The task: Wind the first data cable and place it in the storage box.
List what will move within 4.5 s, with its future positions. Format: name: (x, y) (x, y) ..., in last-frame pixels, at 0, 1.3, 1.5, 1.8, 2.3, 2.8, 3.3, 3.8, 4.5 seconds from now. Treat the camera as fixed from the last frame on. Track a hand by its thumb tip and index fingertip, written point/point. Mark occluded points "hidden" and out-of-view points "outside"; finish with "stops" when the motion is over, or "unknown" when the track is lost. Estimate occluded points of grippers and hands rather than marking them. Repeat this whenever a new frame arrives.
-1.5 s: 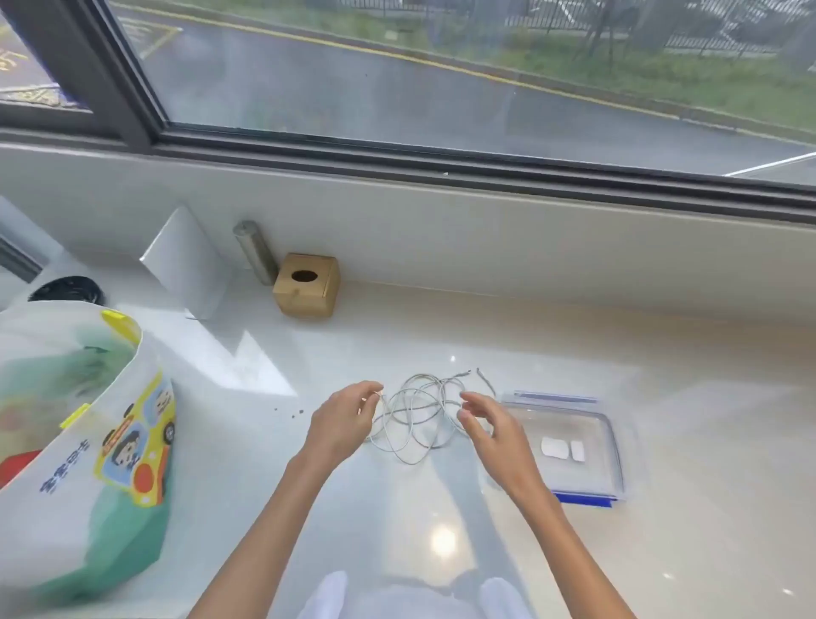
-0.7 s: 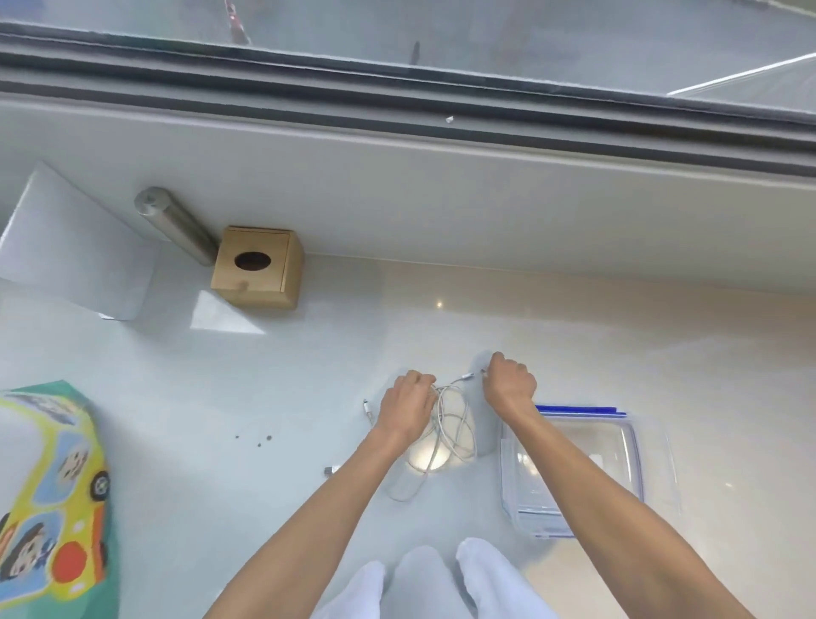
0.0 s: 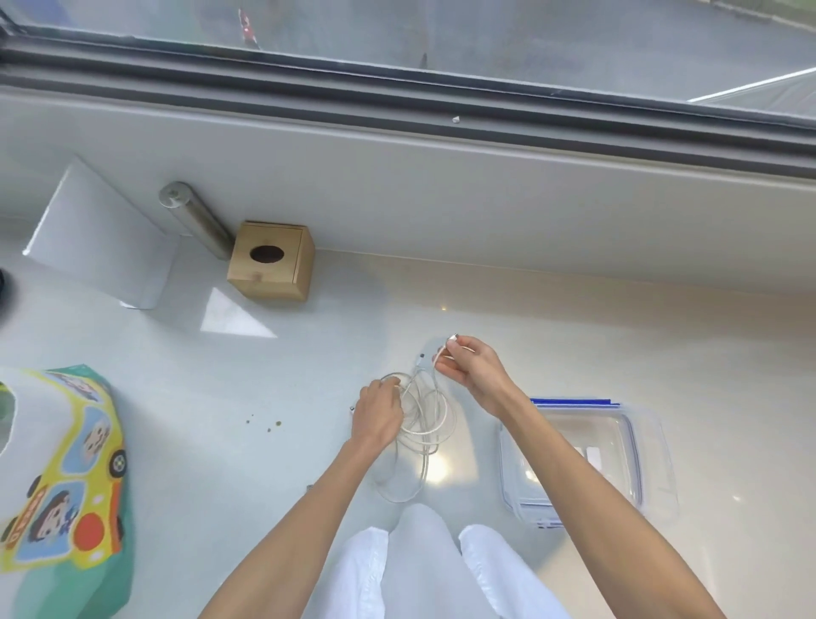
white data cable: (427, 396) (420, 564) (452, 583) (452, 438) (576, 490) (610, 528) (483, 381) (591, 457) (534, 360)
left hand: (389, 392)/(397, 383) (555, 471)/(658, 570) (561, 321)/(783, 455) (398, 161)/(600, 243) (585, 368)/(668, 458) (768, 571)/outside (405, 200)/(557, 389) (589, 293)/(726, 536) (491, 203)/(674, 477)
right hand: (446, 345)/(445, 344) (565, 434)/(524, 397) (494, 482)/(451, 488) (450, 540)/(404, 495) outside/(689, 574) (679, 365)/(705, 373) (525, 590)/(501, 531) (756, 574)/(709, 534) (480, 494)/(453, 526)

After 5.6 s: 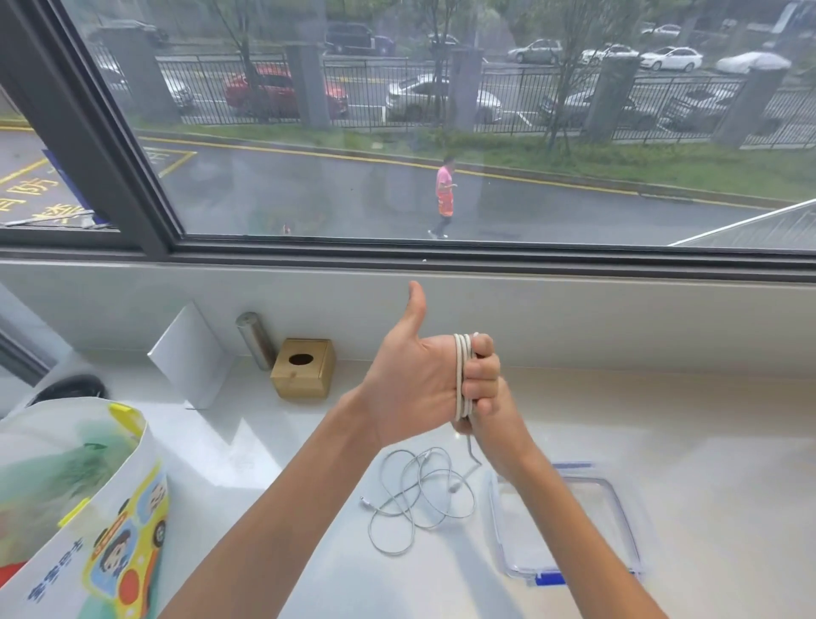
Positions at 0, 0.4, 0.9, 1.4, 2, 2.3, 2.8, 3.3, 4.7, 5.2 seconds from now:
white data cable: (463, 376) (442, 369) (457, 386) (469, 380) (483, 381) (495, 411) (506, 402) (440, 371) (449, 409) (451, 429)
left hand: (419, 279)/(479, 351) (393, 297)/(446, 339) (425, 304)/(464, 352) (443, 304)/(488, 371) (463, 309)/(509, 384) (476, 304)/(506, 380) (480, 306)/(523, 395) (400, 304)/(444, 340) (471, 365)/(459, 398) (475, 356)/(463, 401)
right hand: (455, 390)/(451, 407) (439, 459)/(420, 441) (500, 406)/(483, 411) (480, 411)/(468, 416) (494, 407)/(480, 419) (501, 375)/(493, 382) (493, 354)/(493, 356) (439, 448)/(426, 443) (486, 359)/(452, 385) (461, 405)/(449, 405)

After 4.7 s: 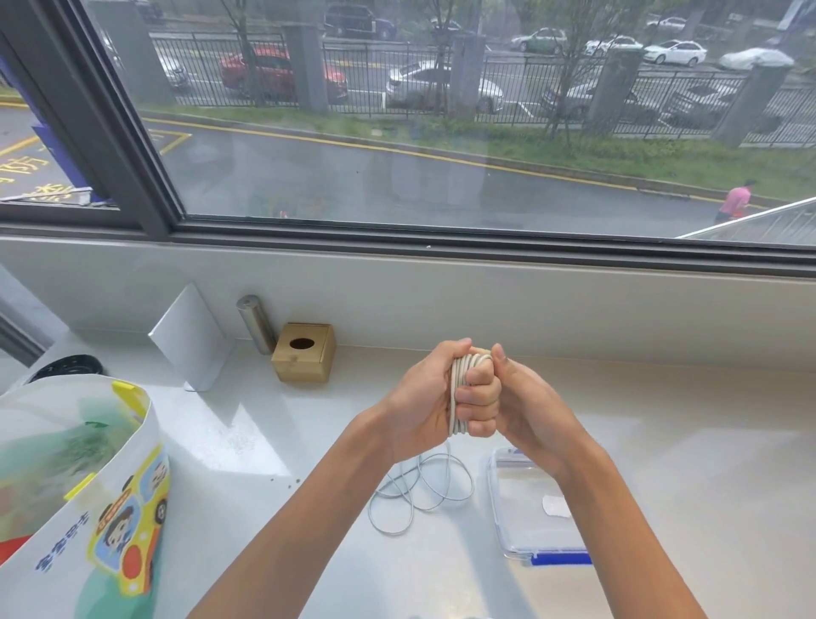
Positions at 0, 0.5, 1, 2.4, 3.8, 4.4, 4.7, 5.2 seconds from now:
white data cable: (459, 389) (461, 408) (460, 393) (459, 374) (480, 369) (468, 385) (501, 395) (471, 396)
left hand: (481, 346)/(470, 378) (487, 336)/(475, 380) (490, 338)/(480, 380) (487, 349)/(466, 379) (466, 326)/(487, 363) (453, 334)/(447, 373) (486, 343)/(482, 382) (456, 339)/(462, 385)
right hand: (496, 341)/(462, 366) (470, 386)/(458, 385) (489, 379)/(458, 370) (490, 369)/(481, 357) (501, 338)/(484, 351) (491, 346)/(459, 365) (519, 334)/(506, 351) (487, 398)/(459, 384)

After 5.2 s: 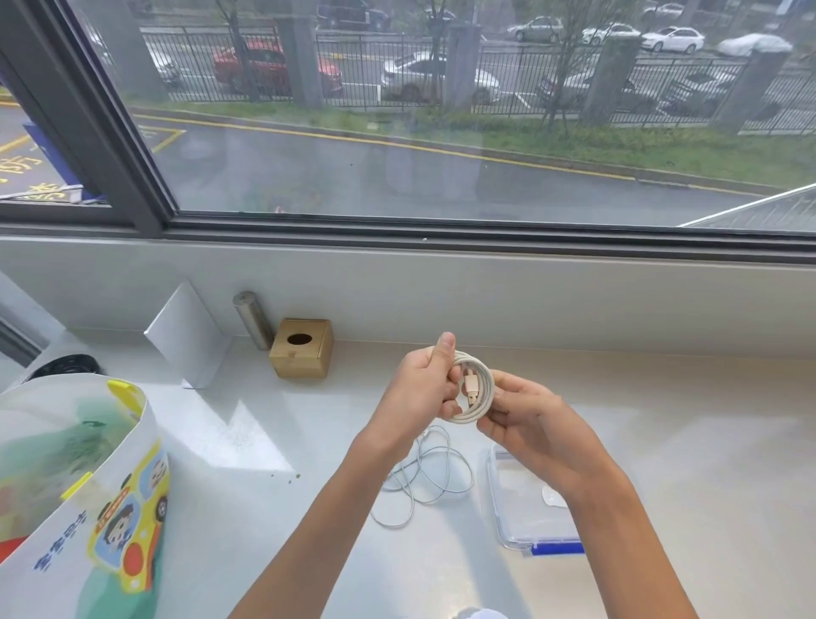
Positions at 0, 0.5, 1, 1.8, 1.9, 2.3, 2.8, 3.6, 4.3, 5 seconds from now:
white data cable: (468, 388) (473, 380) (491, 375) (483, 385) (483, 390) (495, 393) (504, 386) (553, 442) (558, 470) (519, 467)
left hand: (452, 331)/(459, 378) (453, 331)/(474, 364) (463, 332)/(483, 363) (459, 342)/(490, 358) (464, 350)/(488, 372) (479, 379)/(496, 375) (464, 366)/(465, 365) (524, 430)/(515, 409) (530, 475)/(525, 462) (494, 473)/(493, 441)
right hand: (484, 390)/(456, 376) (493, 366)/(470, 351) (483, 358)/(484, 333) (477, 363)/(476, 339) (483, 361)/(475, 347) (500, 365)/(488, 344) (513, 358)/(508, 348) (562, 433)/(551, 416) (556, 469)/(556, 465) (523, 459)/(528, 459)

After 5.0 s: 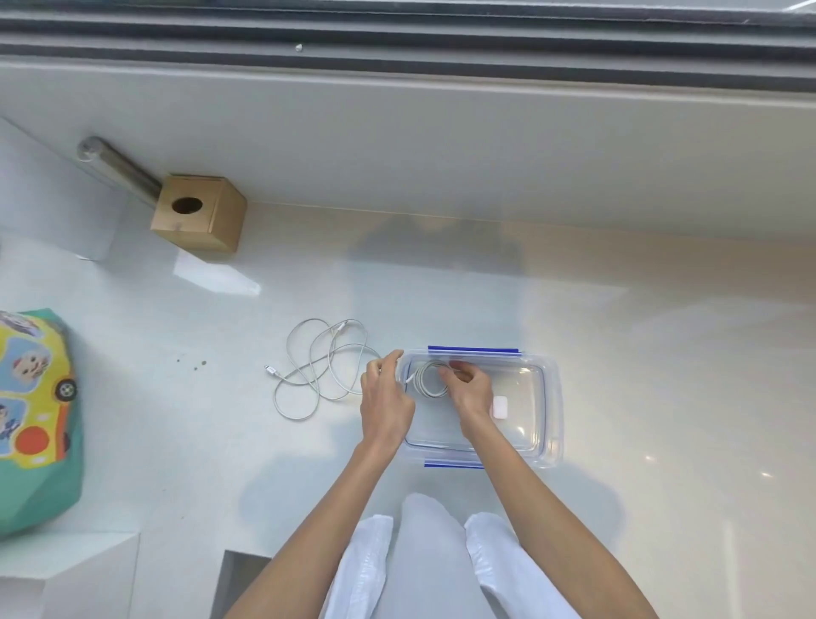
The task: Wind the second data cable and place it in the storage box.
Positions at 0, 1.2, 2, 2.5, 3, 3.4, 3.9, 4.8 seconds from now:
white data cable: (319, 365) (312, 356) (101, 436) (15, 580) outside (44, 416) outside outside
left hand: (390, 390)/(399, 352) (255, 392)/(274, 377) outside/(14, 237) outside/(103, 266) outside outside outside outside/(132, 249)
right hand: (440, 368)/(450, 365) (307, 390)/(299, 365) (218, 338)/(180, 353) (31, 395)/(89, 377) (155, 263)/(103, 288) (186, 303)/(149, 265) (164, 337)/(142, 346) (118, 395)/(135, 411)

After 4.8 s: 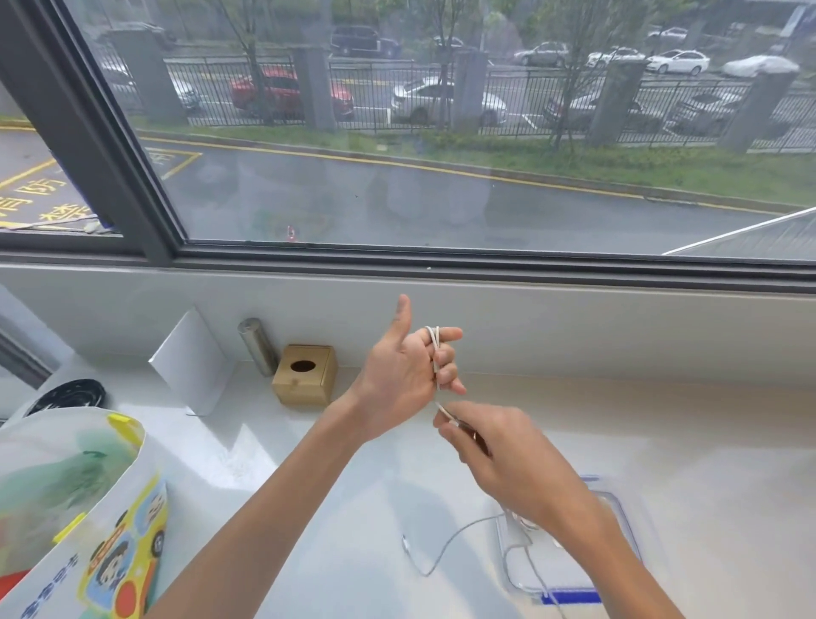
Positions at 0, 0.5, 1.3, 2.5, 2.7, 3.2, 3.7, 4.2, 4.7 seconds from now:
white data cable: (439, 376) (516, 451) (414, 320) (470, 397) (479, 377) (402, 345) (456, 373) (439, 363) (420, 364)
left hand: (412, 295)/(466, 340) (528, 428)/(536, 480) (396, 249)/(445, 298) (445, 313)/(500, 394) (439, 277)/(504, 371) (360, 257)/(414, 310) (470, 352)/(463, 363) (441, 364)/(449, 328) (412, 361)/(411, 329)
right hand: (443, 424)/(447, 438) (510, 239)/(508, 247) (424, 436)/(410, 442) (472, 340)/(473, 346) (462, 327)/(471, 323) (414, 446)/(406, 431) (492, 388)/(482, 416) (475, 375)/(468, 374) (455, 379)/(463, 381)

